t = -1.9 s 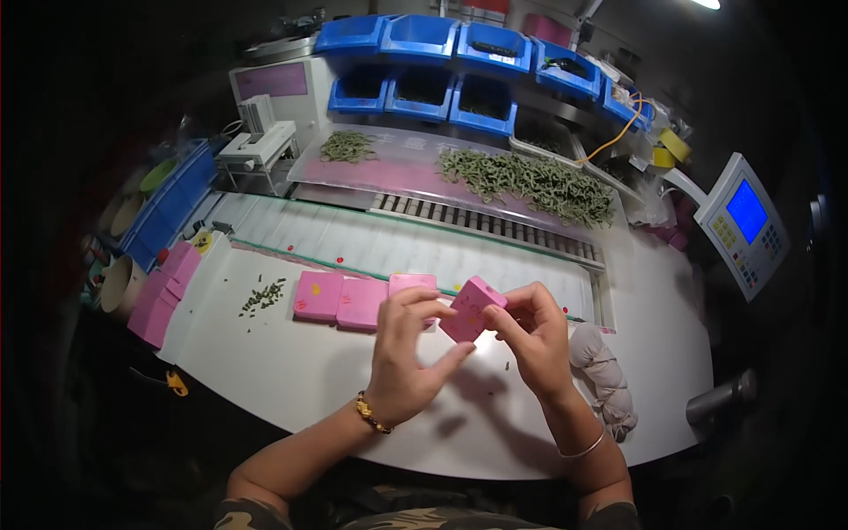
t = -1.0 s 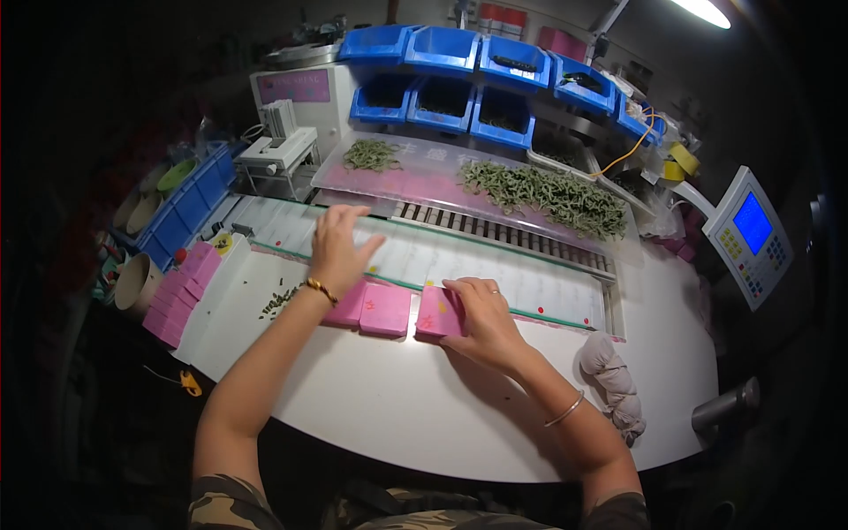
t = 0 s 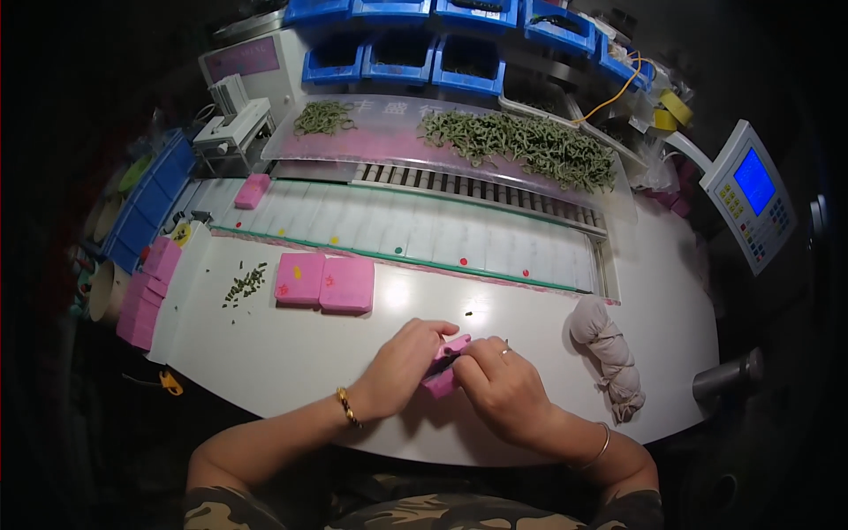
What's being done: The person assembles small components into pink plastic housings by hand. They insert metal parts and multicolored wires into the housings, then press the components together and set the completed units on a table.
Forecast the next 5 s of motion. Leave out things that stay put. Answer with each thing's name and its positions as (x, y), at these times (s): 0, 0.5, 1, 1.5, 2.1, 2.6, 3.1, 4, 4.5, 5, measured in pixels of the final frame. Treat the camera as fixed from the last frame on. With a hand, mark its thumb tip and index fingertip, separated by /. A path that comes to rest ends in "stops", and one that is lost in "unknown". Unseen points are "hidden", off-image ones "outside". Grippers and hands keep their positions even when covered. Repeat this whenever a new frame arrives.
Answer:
pink rubber mold: (447, 366) (445, 372) (436, 368) (435, 369) (436, 363) (449, 347) (461, 368) stops
small green wax casting: (444, 362) (444, 362) (438, 364) (432, 367) (436, 361) (495, 302) (495, 301) (498, 301) (495, 294) (469, 298)
left hand: (441, 347)/(449, 335) (427, 322)/(430, 315) (424, 344)/(429, 326) (423, 334)/(428, 320) (421, 324)/(419, 309) (438, 334)/(430, 320) (452, 265)/(474, 277) (472, 302)/(472, 289) (461, 291)/(458, 280) (472, 306)/(476, 297)
right hand: (466, 379)/(464, 374) (456, 406)/(473, 403) (446, 358)/(439, 336) (449, 360)/(446, 347) (451, 361)/(448, 356) (514, 290)/(528, 279) (512, 287)/(519, 282) (511, 291)/(512, 288) (512, 291)/(516, 291) (495, 308)/(494, 301)

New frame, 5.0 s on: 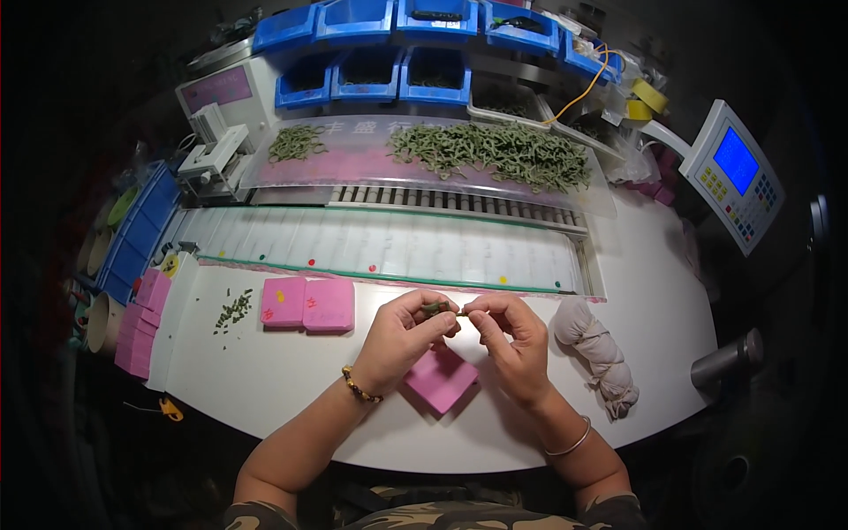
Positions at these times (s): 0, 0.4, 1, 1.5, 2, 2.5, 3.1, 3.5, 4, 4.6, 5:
pink rubber mold: (441, 380) (441, 380) (441, 380) (441, 380) (452, 378) (458, 389) (453, 385) stops
tied cloth powder bag: (599, 354) (599, 354) (599, 354) (599, 354) (599, 354) (599, 354) (599, 354) (590, 344) (558, 393) (527, 398) (530, 383)
left hand: (449, 318)/(453, 308) (452, 321)/(454, 314) (449, 318)/(450, 308) (533, 149)/(528, 168) (463, 389)/(448, 355) (450, 376)/(437, 360) (444, 422)/(441, 351) (440, 442)/(439, 344) (443, 437)/(440, 338) (444, 434)/(440, 336) (447, 437)/(434, 331)
right hand: (472, 317)/(471, 311) (469, 326)/(470, 316) (481, 320)/(479, 330) (517, 372)/(522, 370) (546, 365)/(544, 361) (477, 424)/(473, 389) (473, 435)/(470, 422) (577, 344)/(583, 309) (541, 404)/(541, 345) (513, 413)/(472, 385) (512, 394)/(475, 361)

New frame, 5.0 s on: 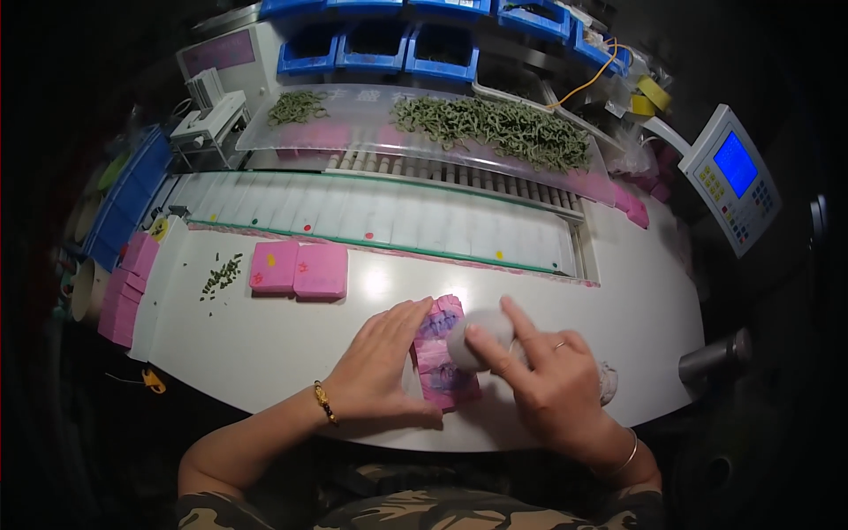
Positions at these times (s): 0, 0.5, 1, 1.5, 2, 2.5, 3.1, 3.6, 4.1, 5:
pink rubber mold: (443, 354) (444, 353) (453, 335) (450, 324) (449, 283) (378, 192) (326, 185) stops
pink rubber mold: (321, 269) (321, 269) (321, 269) (321, 269) (321, 269) (321, 269) (325, 272) (360, 302) (385, 326) (432, 342)
tied cloth powder bag: (526, 360) (562, 326) (580, 346) stops
left hand: (438, 415)/(429, 303) (437, 409)/(424, 297) (438, 356)/(430, 315) (430, 336)/(423, 309) (448, 312)/(427, 266) (399, 210)/(362, 189) (310, 285)/(306, 231) (345, 337)/(342, 271) (383, 355)/(363, 302) (409, 315)/(420, 312)
right hand: (508, 371)/(473, 334) (530, 326)/(502, 291) (477, 353)/(479, 311) (458, 346)/(468, 314) (466, 317)/(475, 295) (471, 387)/(469, 375) (480, 323)/(485, 304) (642, 257)/(654, 237) (676, 238)/(689, 224) (457, 372)/(454, 362)

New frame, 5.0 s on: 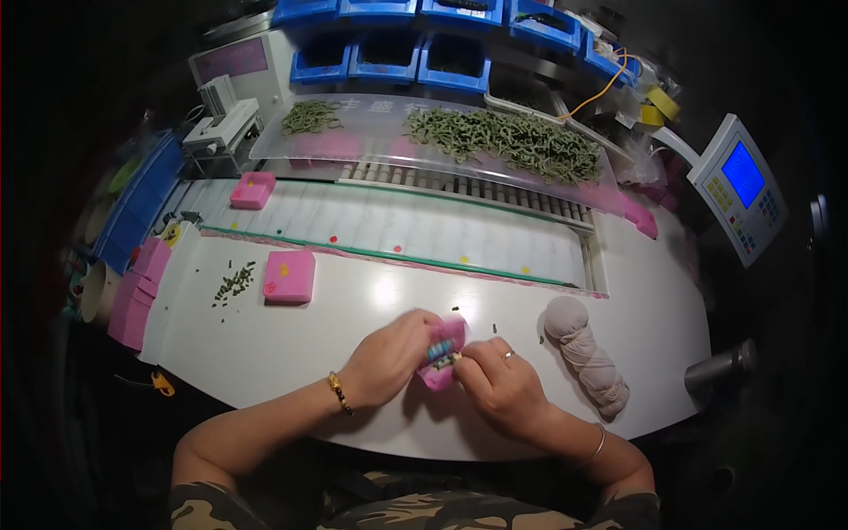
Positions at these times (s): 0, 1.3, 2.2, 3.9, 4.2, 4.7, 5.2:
pink rubber mold: (444, 352) (436, 351) (430, 350) (457, 374) stops
small green wax casting: (444, 360) (434, 353) (433, 350) (493, 284) (491, 278) (486, 292) (492, 301)
left hand: (422, 326)/(432, 323) (436, 365)/(431, 347) (431, 338)/(416, 338) (470, 285)/(472, 278) (471, 295)/(471, 292) (464, 308)/(464, 311) (469, 315)/(467, 313)
right hand: (468, 381)/(465, 372) (463, 375)/(457, 361) (464, 384)/(458, 373) (485, 311)/(494, 283) (493, 295)/(502, 272) (483, 309)/(489, 293) (487, 312)/(493, 284)

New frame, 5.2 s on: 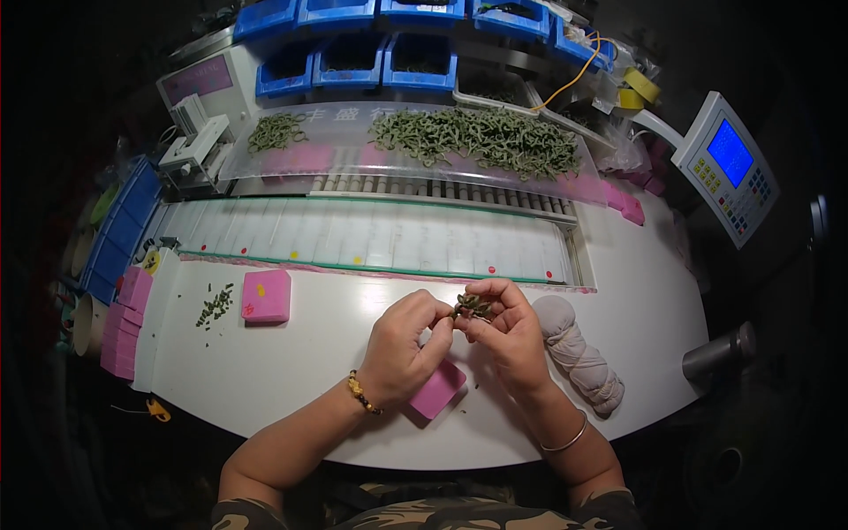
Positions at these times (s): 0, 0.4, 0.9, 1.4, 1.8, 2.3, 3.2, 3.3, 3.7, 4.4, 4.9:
small green wax casting: (470, 307) (466, 319) (474, 319) (465, 325) (460, 307) (460, 309) (456, 312) (454, 309) stops
left hand: (447, 324)/(445, 321) (447, 327)/(446, 345) (444, 313)/(434, 342) (445, 316)/(448, 317) (439, 310)/(439, 305) (446, 317)/(447, 310) (437, 304)/(438, 306) (436, 302)/(433, 306) (435, 301)/(426, 305) (431, 298)/(424, 302) (433, 311)/(429, 311)
right hand: (465, 319)/(470, 289) (461, 332)/(468, 296) (479, 318)/(491, 292) (481, 320)/(482, 307) (487, 303)/(490, 281) (471, 314)/(471, 294) (469, 315)/(458, 309) (470, 310)/(458, 301) (477, 301)/(465, 285) (471, 306)/(469, 303) (463, 314)/(469, 308)

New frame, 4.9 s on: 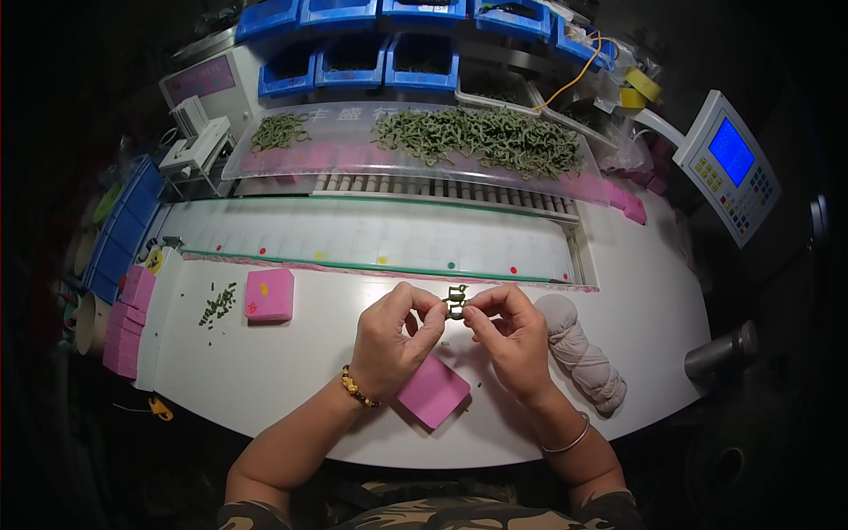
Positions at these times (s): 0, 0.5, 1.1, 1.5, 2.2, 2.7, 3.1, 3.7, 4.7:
small green wax casting: (456, 302) (459, 305) (459, 302) (461, 308) (468, 315) (465, 318) (469, 327) hidden hidden
left hand: (436, 309)/(432, 309) (445, 317)/(435, 315) (438, 306)/(431, 308) (436, 303)/(431, 310) (446, 314)/(442, 315) (448, 319)/(443, 321) (470, 311)/(453, 316) (482, 338)/(464, 298) (395, 346)/(397, 340)
right hand: (466, 312)/(472, 306) (465, 313)/(474, 304) (488, 295)/(482, 288) (484, 302)/(476, 291) (482, 304)/(480, 296) (479, 305)/(481, 302) (527, 287)/(525, 267) (528, 284)/(529, 265) (460, 435)/(457, 424)

